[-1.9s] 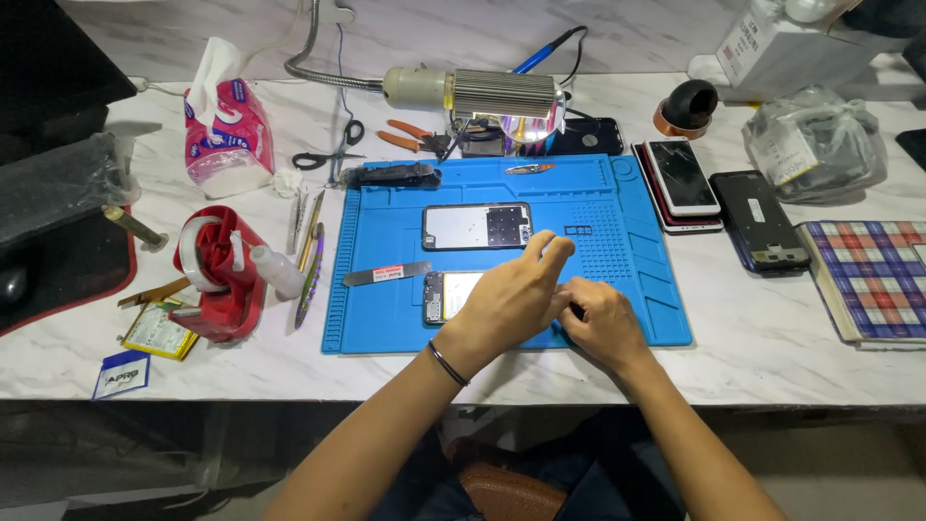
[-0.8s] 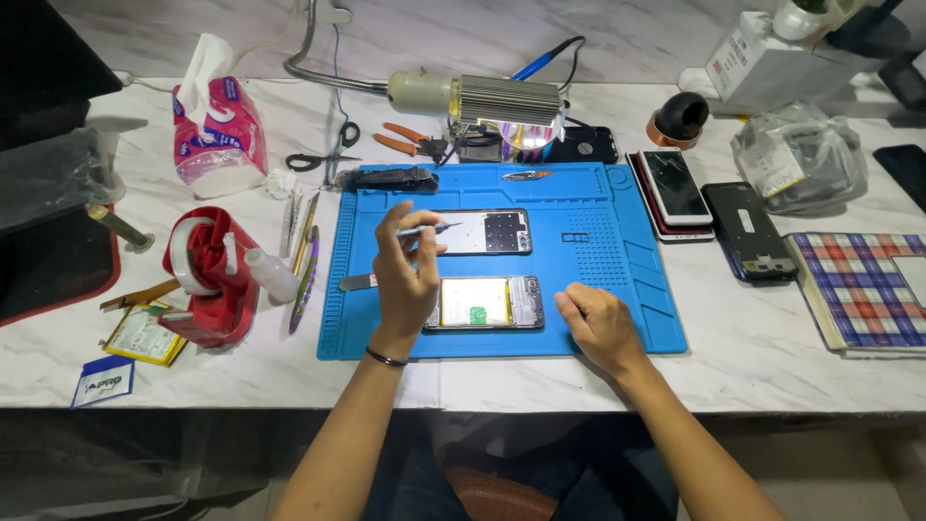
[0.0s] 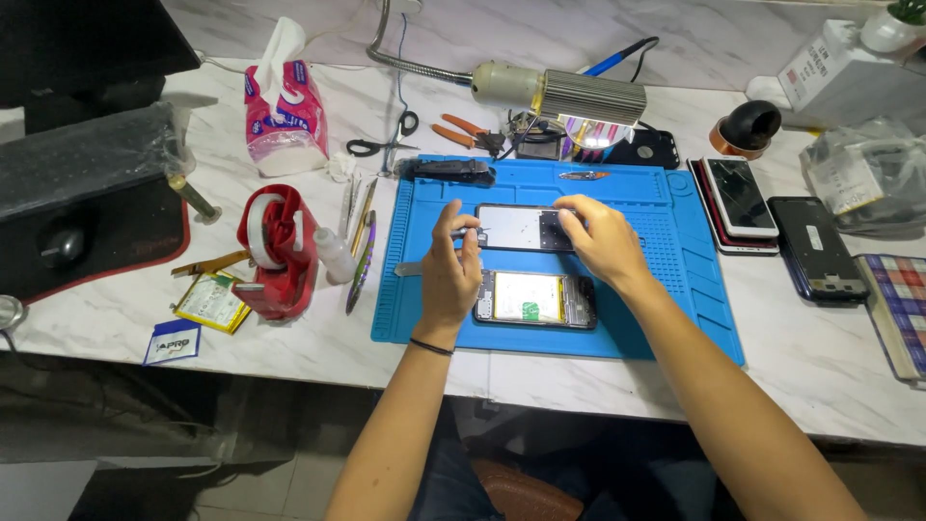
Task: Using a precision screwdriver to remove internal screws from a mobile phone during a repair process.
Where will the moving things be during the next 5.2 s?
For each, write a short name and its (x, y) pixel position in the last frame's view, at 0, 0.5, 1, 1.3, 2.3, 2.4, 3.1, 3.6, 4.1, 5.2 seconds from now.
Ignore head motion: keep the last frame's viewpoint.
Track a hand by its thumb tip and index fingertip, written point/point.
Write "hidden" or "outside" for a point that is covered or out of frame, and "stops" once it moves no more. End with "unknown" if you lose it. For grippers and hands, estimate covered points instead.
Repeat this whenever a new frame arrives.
precision screwdriver: (459, 233) (569, 292) (585, 288) (585, 292) hidden hidden (599, 278) (599, 278) (603, 280) (609, 280)
left hand: (468, 235)/(455, 207) (592, 298)/(586, 265) (600, 297)/(600, 270) (600, 297)/(603, 270) (633, 303)/(610, 276) (621, 298)/(602, 273) (602, 287)/(614, 271) (600, 285)/(612, 272) (605, 286)/(615, 275) (603, 288)/(619, 276)
right hand: (565, 212)/(554, 205) (607, 297)/(594, 275) (608, 308)/(596, 293) (607, 309)/(595, 295) (606, 310)/(618, 326) (607, 312)/(617, 326) (616, 307)/(593, 298) (614, 306)/(592, 298) (616, 304)/(597, 286) (616, 304)/(597, 288)

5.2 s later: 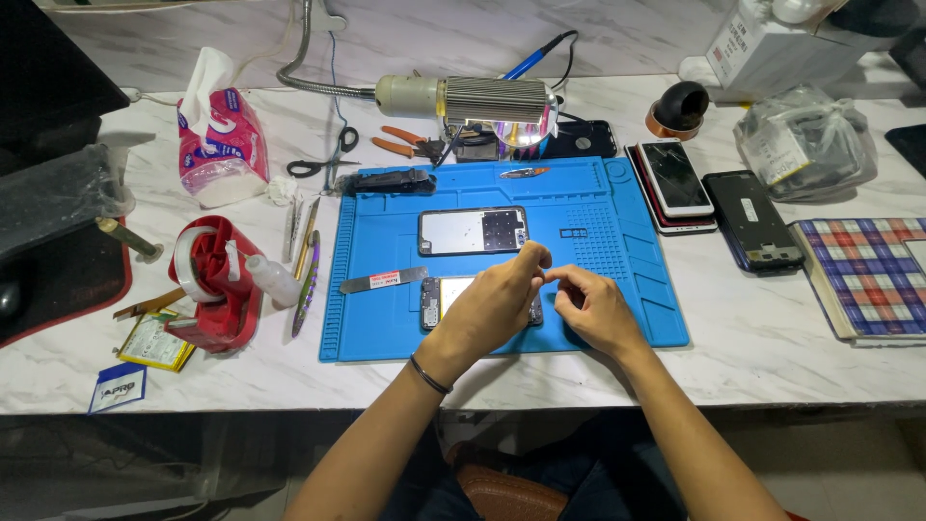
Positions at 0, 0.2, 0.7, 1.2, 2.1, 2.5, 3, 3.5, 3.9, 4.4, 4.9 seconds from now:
right hand: (560, 297)/(541, 283) (561, 297)/(541, 282) (560, 297)/(542, 282) (560, 297)/(540, 282) (560, 297)/(541, 282) (561, 297)/(542, 283) (561, 297)/(542, 282) (561, 297)/(543, 282) (559, 297)/(545, 283) (560, 303)/(551, 311) (560, 303)/(538, 301)

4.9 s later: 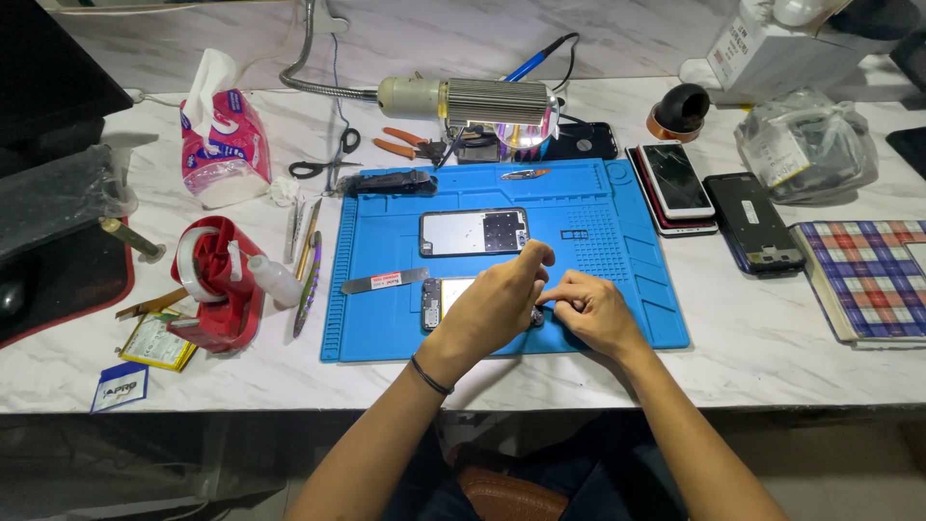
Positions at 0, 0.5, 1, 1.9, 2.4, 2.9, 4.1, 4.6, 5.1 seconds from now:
left hand: (535, 287)/(548, 266) (535, 291)/(549, 272) (535, 291)/(549, 272) (530, 268)/(536, 245) (544, 282)/(557, 261) (534, 243)/(514, 243) (559, 285)/(534, 260) (557, 292)/(544, 263) (531, 283)/(542, 264)
right hand: (560, 304)/(538, 302) (559, 304)/(538, 302) (559, 304)/(537, 301) (560, 304)/(536, 303) (560, 304)/(549, 308) (561, 301)/(542, 302) (560, 300)/(556, 309) (562, 298)/(556, 309) (561, 294)/(539, 284)

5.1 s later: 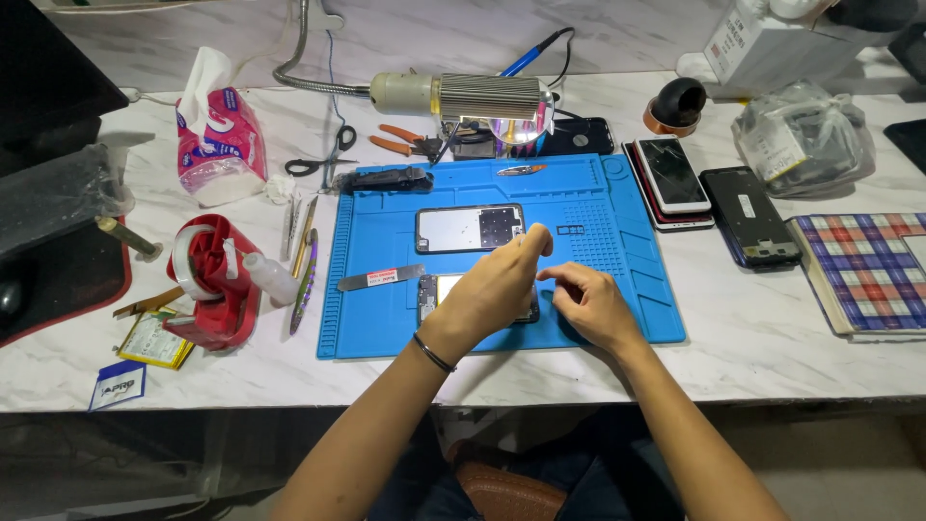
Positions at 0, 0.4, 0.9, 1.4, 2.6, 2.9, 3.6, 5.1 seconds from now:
precision screwdriver: hidden (527, 254) (522, 245) (404, 248) (509, 274) (515, 276) hidden hidden
left hand: (527, 279)/(538, 259) (527, 262)/(537, 249) (524, 243)/(529, 233) (403, 247)/(398, 246) (528, 274)/(524, 254) (530, 273)/(531, 257) (546, 272)/(573, 257) (574, 277)/(542, 247)
right hand: (558, 290)/(536, 280) (556, 292)/(536, 271) (542, 286)/(541, 294) (543, 271)/(548, 279) (548, 297)/(538, 251) (556, 291)/(544, 242) (557, 293)/(560, 282) (560, 282)/(554, 280)

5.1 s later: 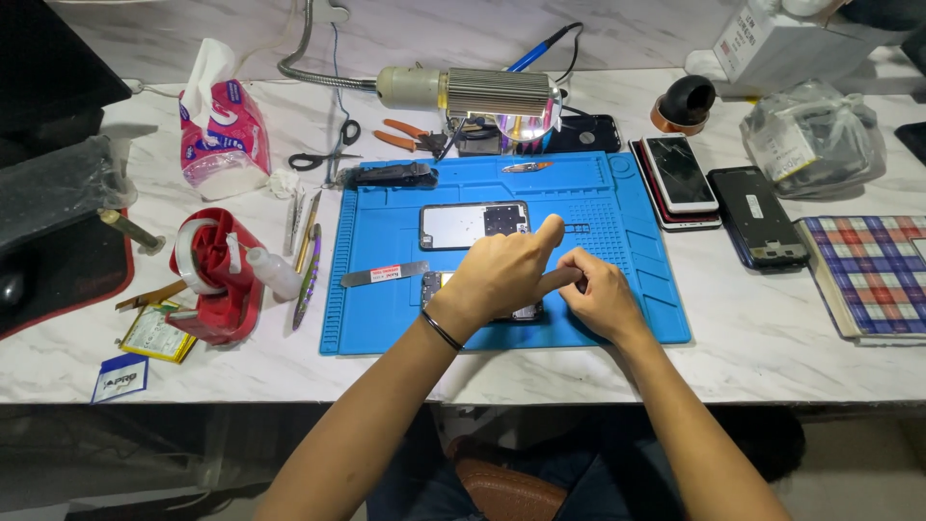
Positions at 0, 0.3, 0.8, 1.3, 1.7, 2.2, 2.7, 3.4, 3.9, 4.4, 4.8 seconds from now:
left hand: (580, 277)/(548, 246) (572, 269)/(547, 245) (568, 271)/(547, 245) (541, 259)/(556, 242) (540, 263)/(556, 246) (541, 263)/(554, 247) (542, 261)/(555, 247) (559, 268)/(565, 250) (551, 274)/(570, 259) (530, 275)/(568, 255) (533, 274)/(564, 260)
right hand: (565, 282)/(559, 280) (565, 283)/(557, 279) (565, 282)/(558, 279) (564, 282)/(558, 278) (564, 282)/(556, 276) (564, 282)/(554, 276) (564, 282)/(554, 275) (562, 282)/(563, 281) (561, 282)/(562, 283) (440, 386)/(445, 395) (374, 375)/(372, 366)

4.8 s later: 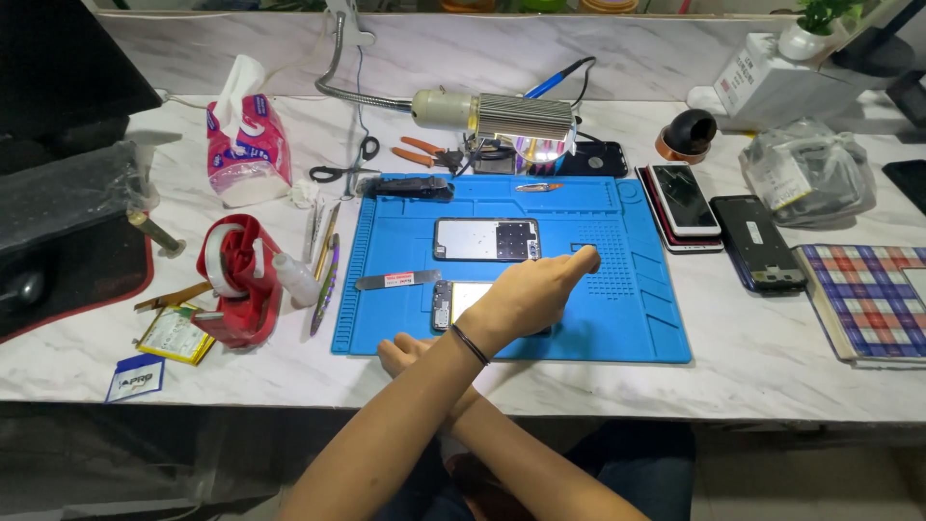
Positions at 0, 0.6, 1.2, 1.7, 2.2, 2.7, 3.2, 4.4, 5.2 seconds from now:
precision screwdriver: hidden hidden hidden hidden (568, 268) (548, 251) (557, 263) hidden hidden
left hand: (554, 287)/(585, 274) (567, 273)/(570, 257) (563, 280)/(574, 265) (559, 280)/(578, 263) (562, 279)/(576, 259) (553, 254)/(561, 231) (557, 268)/(569, 246) (572, 277)/(576, 257) (594, 269)/(567, 249)
right hand: (395, 381)/(394, 372) (582, 306)/(569, 309) (580, 280)/(572, 287) (580, 279)/(568, 278) (576, 283)/(564, 283) (569, 286)/(554, 279) (569, 291)/(553, 287) (566, 293)/(567, 302) (566, 291)/(582, 311)

